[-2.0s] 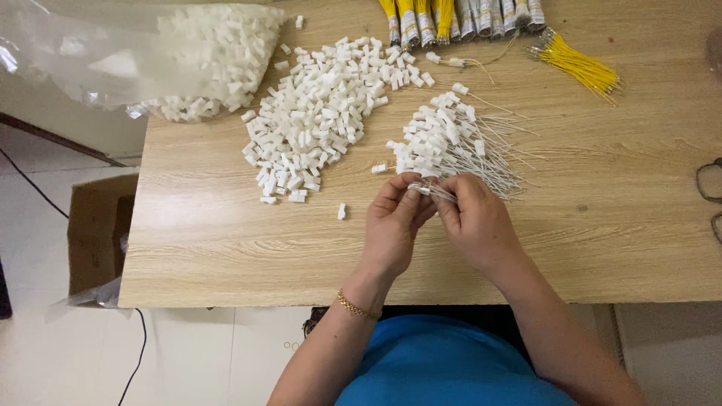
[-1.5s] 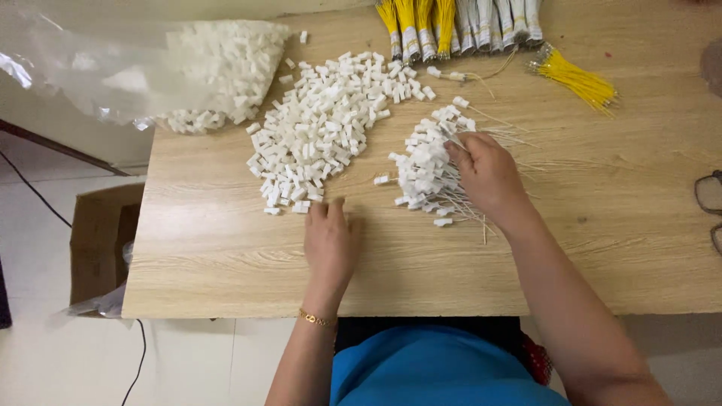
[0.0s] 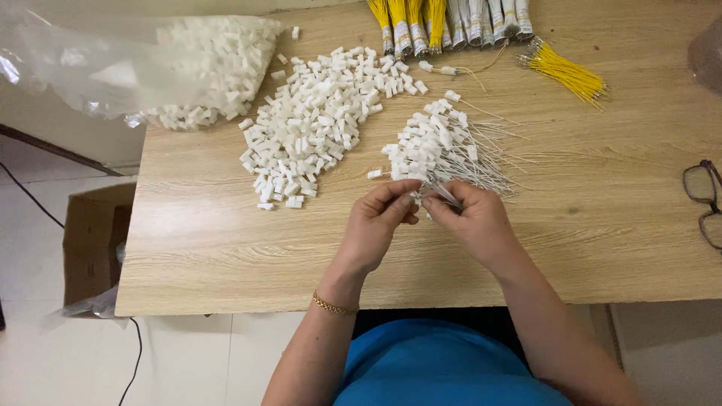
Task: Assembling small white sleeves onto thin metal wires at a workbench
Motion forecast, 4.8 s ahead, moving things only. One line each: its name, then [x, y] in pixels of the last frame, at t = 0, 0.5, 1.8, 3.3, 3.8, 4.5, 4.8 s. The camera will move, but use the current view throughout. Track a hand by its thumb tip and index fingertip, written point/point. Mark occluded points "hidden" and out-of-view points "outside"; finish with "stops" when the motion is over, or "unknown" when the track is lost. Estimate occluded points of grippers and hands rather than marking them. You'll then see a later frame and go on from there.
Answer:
bunch of thin white wires: [446, 194] [445, 191] [441, 191] [482, 152] [449, 194] stops
left hand: [409, 197]/[414, 184] [403, 198]/[406, 189] [409, 199]/[413, 190] [317, 191]/[316, 182] [410, 191]/[414, 183] [400, 192]/[404, 183] [400, 194]/[402, 183]
right hand: [427, 198]/[427, 200] [433, 192]/[432, 203] [433, 197]/[434, 200] [477, 156]/[466, 148] [434, 201]/[433, 201] [435, 194]/[434, 192] [430, 198]/[431, 199]

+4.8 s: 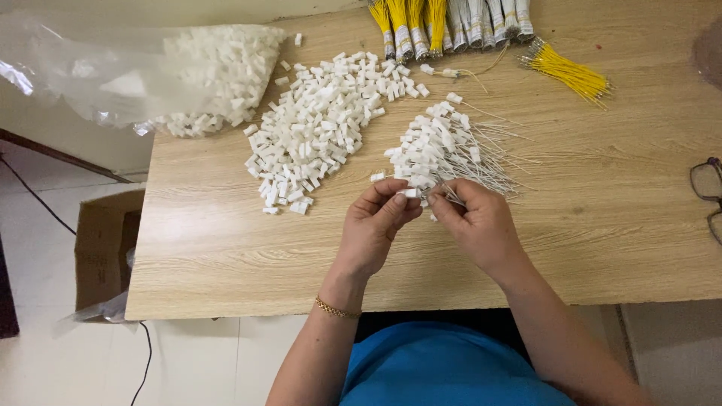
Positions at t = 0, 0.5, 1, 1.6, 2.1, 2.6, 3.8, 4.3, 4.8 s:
bunch of thin white wires: [449, 194] [447, 198] [442, 194] [481, 136] [442, 186] [441, 196] [444, 191] [440, 193] [462, 177]
small white sleeve: hidden hidden hidden hidden [327, 186] [412, 191] [410, 195] [418, 195] hidden
left hand: [403, 197]/[405, 185] [409, 199]/[412, 187] [412, 199]/[413, 186] [302, 199]/[299, 191] [338, 186]/[339, 175] [406, 192]/[411, 185] [406, 200]/[410, 184] [410, 199]/[413, 185] [424, 181]/[428, 171]
right hand: [431, 200]/[433, 201] [433, 201]/[434, 201] [432, 197]/[434, 203] [475, 134]/[467, 131] [436, 184]/[433, 190] [428, 196]/[425, 201] [427, 198]/[429, 200] [431, 196]/[433, 200] [459, 171]/[453, 177]

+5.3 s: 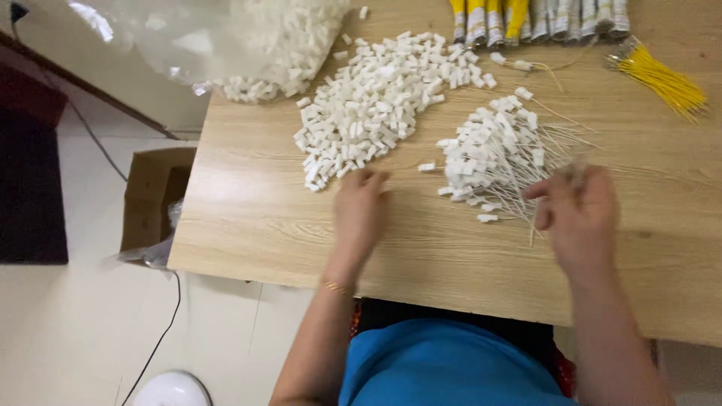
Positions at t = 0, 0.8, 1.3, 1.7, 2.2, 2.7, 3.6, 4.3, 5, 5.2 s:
bunch of thin white wires: [575, 176] [523, 198] [524, 197] [522, 198] [524, 197] [520, 204] [502, 205] [538, 150] [574, 168] [567, 169]
small white sleeve: [405, 200] [482, 190] [480, 186] [474, 190] [481, 195] [476, 195] [479, 199] hidden hidden hidden
left hand: [389, 191]/[394, 176] [473, 187]/[475, 176] [466, 181]/[466, 170] [467, 187]/[475, 169] [467, 201]/[470, 188] [458, 194]/[465, 187] [462, 188]/[470, 183] [444, 186]/[444, 149] [436, 206]/[443, 189] [431, 216]/[439, 203]
right hand: [551, 176]/[560, 176] [499, 200]/[503, 194] [499, 195]/[501, 190] [500, 197]/[502, 192] [505, 200]/[505, 195] [501, 204]/[503, 196] [491, 206]/[492, 209] [536, 148]/[525, 144] [558, 171]/[563, 163] [550, 170]/[553, 165]

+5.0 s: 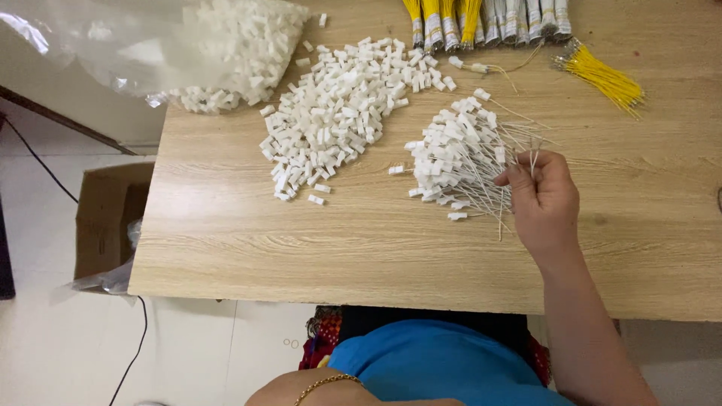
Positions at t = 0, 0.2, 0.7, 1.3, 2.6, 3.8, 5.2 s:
bunch of thin white wires: [531, 165] [525, 166] [515, 178] [495, 187] [471, 199] [500, 161] [504, 180]
small white sleeve: [323, 188] [323, 188] hidden hidden [434, 191] hidden hidden
small white sleeve: [316, 200] [316, 200] [316, 200] [316, 200] [316, 200] hidden [474, 174]
left hand: [404, 212]/[410, 194] [400, 222]/[407, 208] [328, 192]/[326, 179] [387, 174]/[388, 163] [423, 175]/[425, 189] [331, 212]/[328, 204] [458, 169]/[466, 174]
right hand: [517, 168]/[521, 160] [510, 168]/[512, 163] [497, 176]/[495, 172] [471, 188]/[472, 185] [458, 200]/[458, 195] [491, 161]/[484, 154] [495, 180]/[486, 172]

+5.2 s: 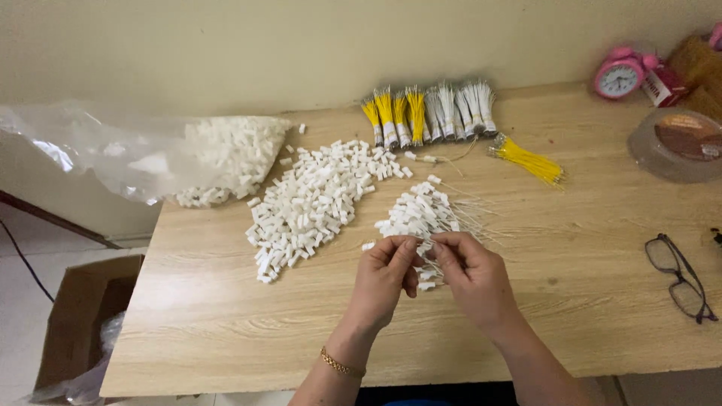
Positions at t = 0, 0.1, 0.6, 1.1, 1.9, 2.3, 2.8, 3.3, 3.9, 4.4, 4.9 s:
bunch of thin white wires: [447, 247] [451, 240] [445, 247] [435, 254] [438, 253] [425, 249] [430, 221] [427, 230] [426, 255] [426, 256] [421, 254]
small white sleeve: [419, 244] [420, 244] [416, 247] [399, 250] [408, 255] hidden hidden hidden hidden hidden hidden
left hand: [412, 241]/[421, 244] [413, 241]/[421, 244] [412, 248]/[407, 238] [392, 245]/[401, 233] [403, 253]/[410, 246] [412, 247]/[419, 243] [333, 223]/[329, 210] [320, 218]/[313, 213] [388, 238]/[382, 237] [391, 238]/[391, 234] [395, 238]/[393, 238]
right hand: [439, 247]/[432, 241] [442, 244]/[437, 238] [433, 248]/[430, 245] [417, 253]/[417, 252] [424, 259]/[422, 257] [422, 253]/[428, 253] [429, 224]/[424, 222] [427, 240]/[419, 227] [415, 255]/[414, 250] stops

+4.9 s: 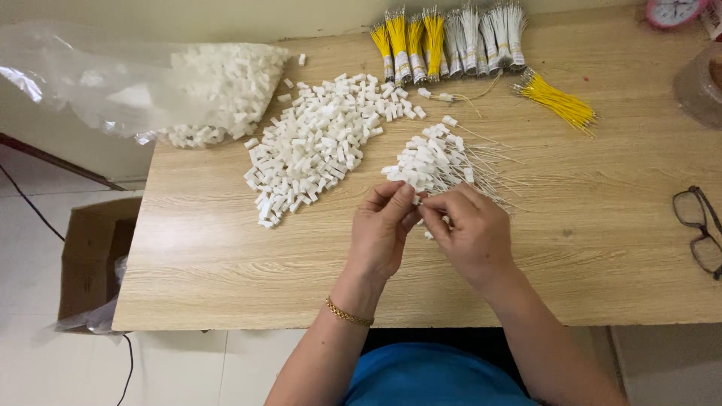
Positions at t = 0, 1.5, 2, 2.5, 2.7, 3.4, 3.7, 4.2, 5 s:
small white sleeve: [416, 200] [419, 267] stops
loose bundle of yellow wires: [556, 99] [539, 80] [553, 95] [574, 132] [574, 132] [583, 131] [588, 127] [586, 133] [586, 133]
small bunch of yellow wires: hidden hidden hidden [606, 95] [607, 97] [618, 110] [662, 88] [587, 97] hidden
right hand: [424, 204]/[426, 205] [532, 97]/[537, 85] [560, 109]/[567, 106] [609, 99]/[614, 101] [616, 101]/[618, 101] [611, 103]/[606, 117] [657, 75]/[648, 84] [588, 104]/[587, 130] [441, 182]/[444, 194]

